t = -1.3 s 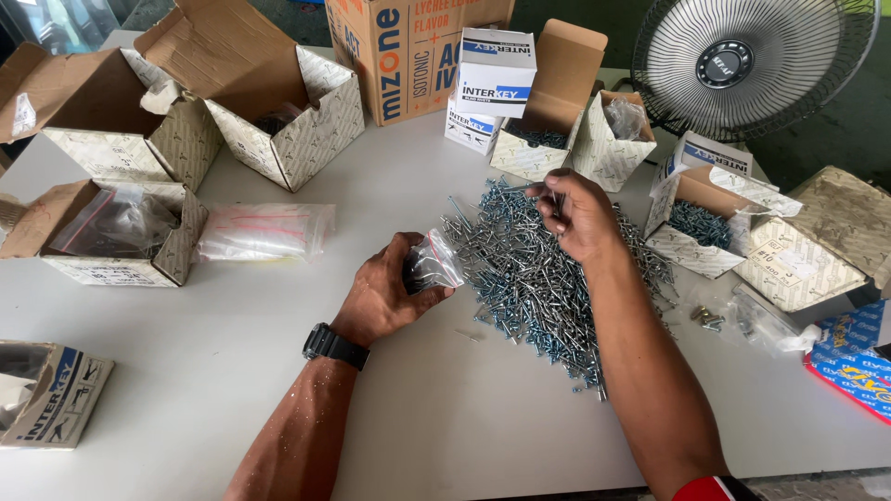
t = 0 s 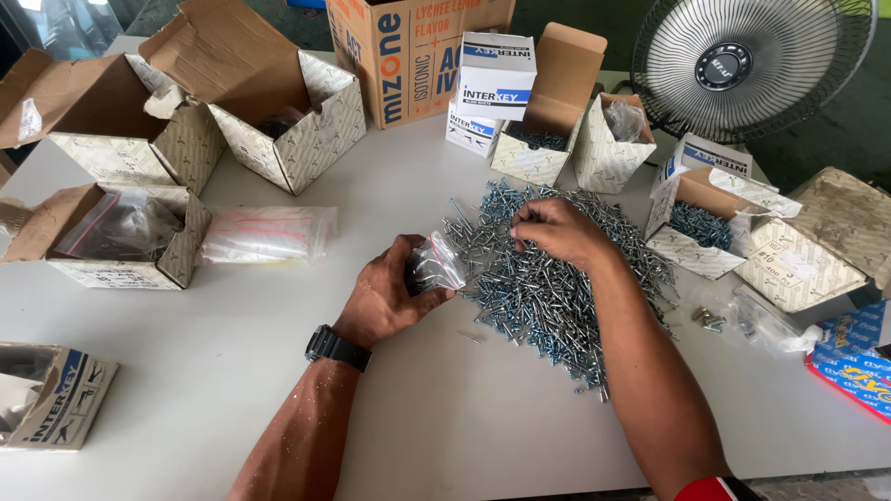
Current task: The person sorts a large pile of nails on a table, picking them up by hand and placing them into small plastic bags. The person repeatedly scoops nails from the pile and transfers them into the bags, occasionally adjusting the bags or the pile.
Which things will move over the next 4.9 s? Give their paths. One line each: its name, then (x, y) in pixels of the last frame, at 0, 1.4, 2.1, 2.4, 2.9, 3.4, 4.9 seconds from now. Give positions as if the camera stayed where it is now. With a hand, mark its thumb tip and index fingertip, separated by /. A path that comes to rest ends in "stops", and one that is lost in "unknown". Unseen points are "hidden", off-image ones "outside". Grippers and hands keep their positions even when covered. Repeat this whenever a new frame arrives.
bunch of long black nails: (530, 220) (589, 257) (617, 241) (618, 249) (631, 238) hidden (631, 246)
right hand: (514, 236)/(513, 237) (578, 267)/(578, 263) (594, 256)/(592, 249) (616, 237)/(606, 232) (634, 216)/(612, 206) (644, 211)/(625, 234) (599, 253)/(602, 249)

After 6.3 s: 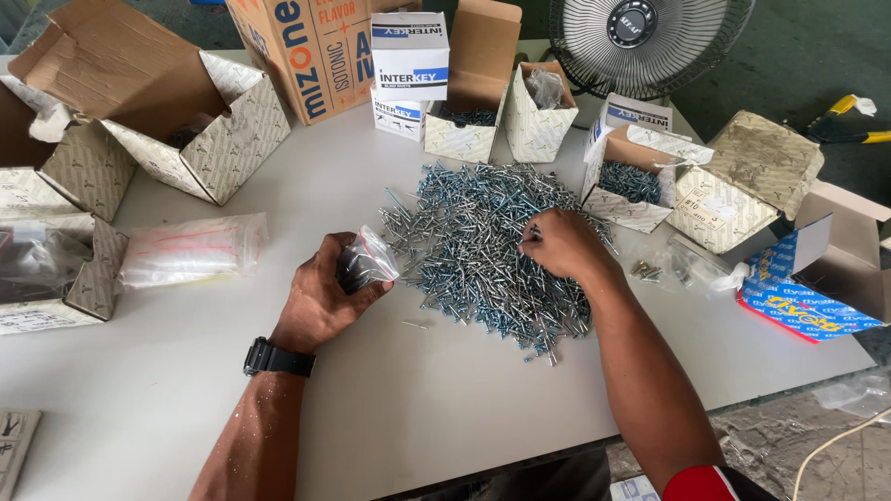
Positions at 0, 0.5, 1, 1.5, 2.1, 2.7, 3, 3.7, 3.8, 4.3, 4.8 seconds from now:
small clear zip bag of dark nails: (366, 262) (364, 260) (365, 259) (366, 260) (364, 257) (363, 257) (365, 258) (384, 262) (348, 284) stops
bunch of long black nails: (533, 234) (580, 208) (601, 244) (632, 253) (649, 264) (621, 260) (646, 241) (525, 226) (503, 234) (466, 234) (463, 242)
left hand: (391, 284)/(359, 245) (388, 285)/(358, 243) (390, 284)/(358, 244) (390, 284)/(358, 245) (389, 282)/(357, 243) (388, 285)/(357, 244) (389, 282)/(358, 244) (414, 286)/(383, 221) (438, 284)/(420, 230) (431, 264)/(435, 263) (438, 277)/(442, 277)
right hand: (524, 252)/(524, 247) (573, 177)/(566, 183) (580, 263)/(590, 258) (611, 266)/(613, 260) (621, 215)/(622, 226) (597, 281)/(611, 284) (624, 252)/(624, 253) (501, 246)/(506, 240) (482, 259)/(489, 253) (446, 223)/(448, 237) (455, 202)/(440, 230)

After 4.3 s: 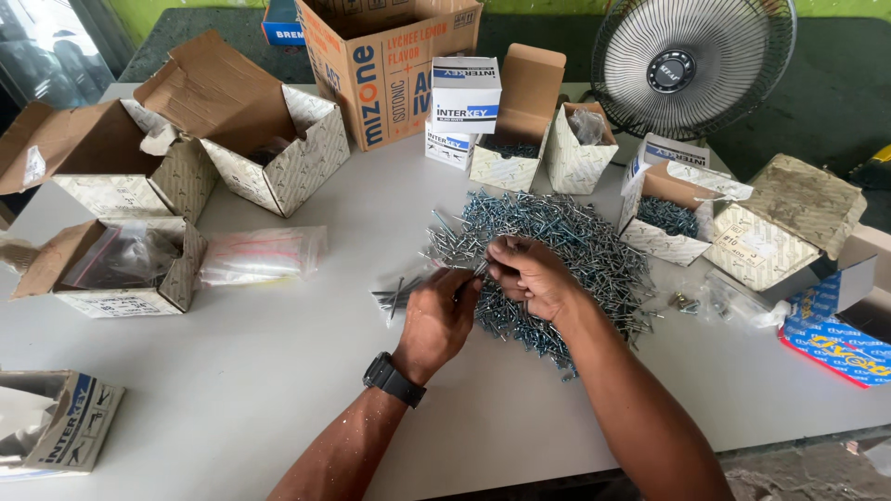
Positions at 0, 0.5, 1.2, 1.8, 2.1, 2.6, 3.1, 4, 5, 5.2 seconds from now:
bunch of long black nails: (510, 256) (506, 263) (522, 259) (520, 262) (526, 257) (497, 283) (520, 266) (620, 301) (508, 264) (516, 266)
left hand: (476, 282)/(479, 281) (481, 295)/(484, 295) (519, 265)/(522, 246) (517, 292)/(505, 286) (499, 270)/(498, 265) (529, 281)/(508, 247) (500, 282)/(484, 244) (479, 255)/(469, 252) (497, 272)/(485, 264) (510, 284)/(504, 273)
right hand: (492, 244)/(492, 258) (501, 226)/(485, 251) (535, 226)/(514, 230) (521, 241)/(521, 226) (540, 230)/(532, 223) (486, 243)/(470, 246) (508, 231)/(504, 233) (607, 317)/(616, 315) (501, 272)/(499, 246) (503, 273)/(500, 245)

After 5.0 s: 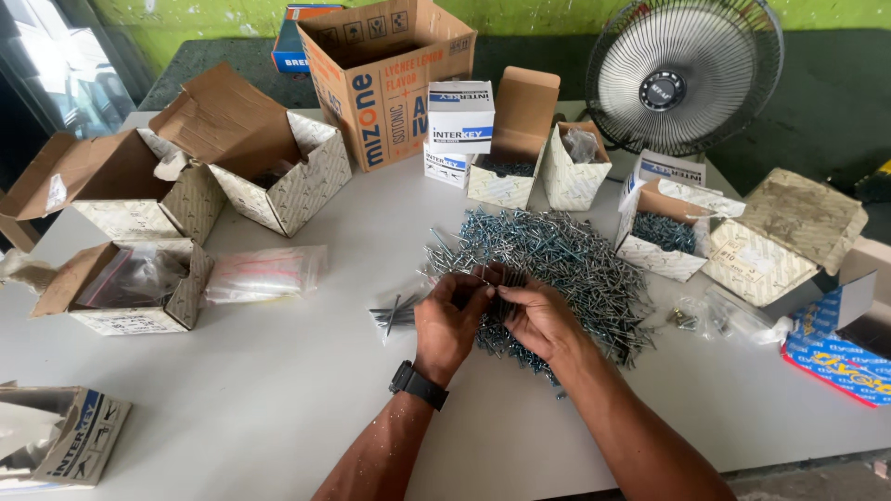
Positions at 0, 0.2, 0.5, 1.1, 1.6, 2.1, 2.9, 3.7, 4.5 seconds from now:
bunch of long black nails: (501, 281) (509, 284) (510, 282) (510, 282) (507, 283) (508, 283) (510, 284) (651, 273) (622, 281)
left hand: (490, 289)/(478, 282) (502, 301)/(496, 290) (494, 305)/(489, 293) (497, 305)/(489, 293) (494, 302)/(488, 291) (499, 304)/(489, 292) (506, 307)/(492, 293) (508, 303)/(511, 294) (514, 308)/(514, 305)
right hand: (495, 289)/(493, 264) (496, 290)/(494, 262) (496, 290)/(493, 261) (498, 294)/(489, 261) (497, 292)/(490, 261) (497, 293)/(488, 262) (498, 293)/(488, 263) (618, 285)/(626, 277) (605, 300)/(612, 303)

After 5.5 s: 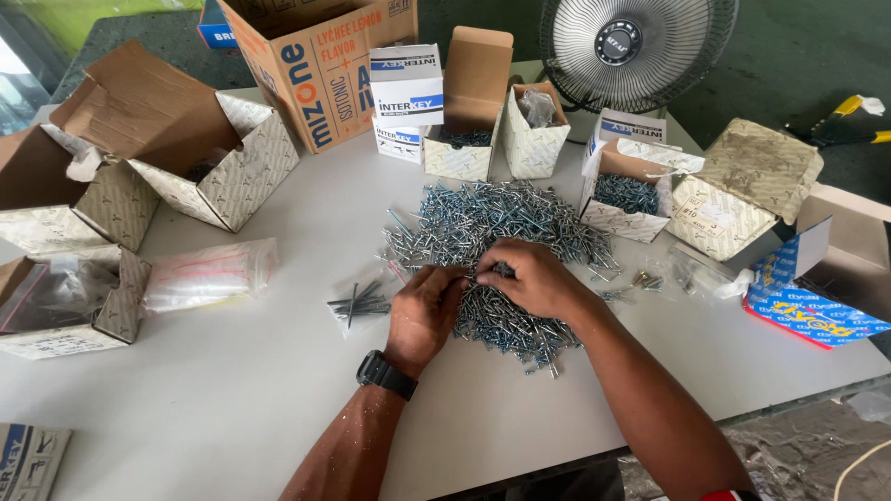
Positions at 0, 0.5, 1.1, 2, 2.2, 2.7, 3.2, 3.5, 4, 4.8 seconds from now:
bunch of long black nails: (501, 269) (512, 258) (505, 272) (580, 240) (564, 260) (564, 242) (552, 242) (549, 236) (553, 234) (584, 231)
left hand: (464, 280)/(468, 272) (480, 296)/(463, 262) (465, 282)/(459, 272) (464, 289)/(474, 280) (464, 287)/(472, 278) (466, 284)/(474, 270) (502, 257)/(507, 258) (501, 230)/(502, 226) (531, 226)/(531, 218) (494, 253)/(498, 262)
right hand: (482, 274)/(480, 273) (482, 267)/(480, 261) (504, 231)/(471, 245) (554, 257)/(556, 252) (546, 281)/(544, 271) (544, 251)/(543, 243) (531, 250)/(530, 240) (525, 248)/(520, 230) (518, 241)/(525, 228) (588, 216)/(570, 196)

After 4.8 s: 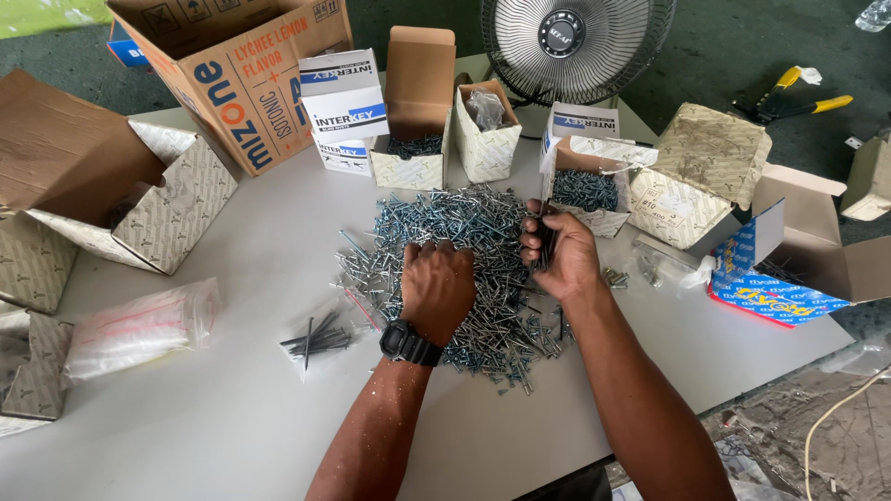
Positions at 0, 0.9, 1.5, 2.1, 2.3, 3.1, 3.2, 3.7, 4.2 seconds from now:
bunch of long black nails: (544, 237) (555, 239) (532, 239) (558, 227) (554, 232) (538, 261) (535, 263) (534, 280) (574, 247)
left hand: (454, 269)/(459, 278) (507, 290)/(513, 302) (496, 244)/(498, 228) (509, 295)/(508, 298) (528, 308)/(512, 299) (495, 275)/(494, 275) (504, 274)/(498, 275) (514, 266)/(528, 264) (508, 318)/(511, 326)
right hand: (546, 221)/(527, 201) (540, 204)/(533, 212) (506, 248)/(503, 235) (531, 222)/(531, 218) (524, 241)/(528, 236) (508, 290)/(509, 274) (502, 293)/(502, 272) (522, 252)/(506, 279) (563, 207)/(541, 199)

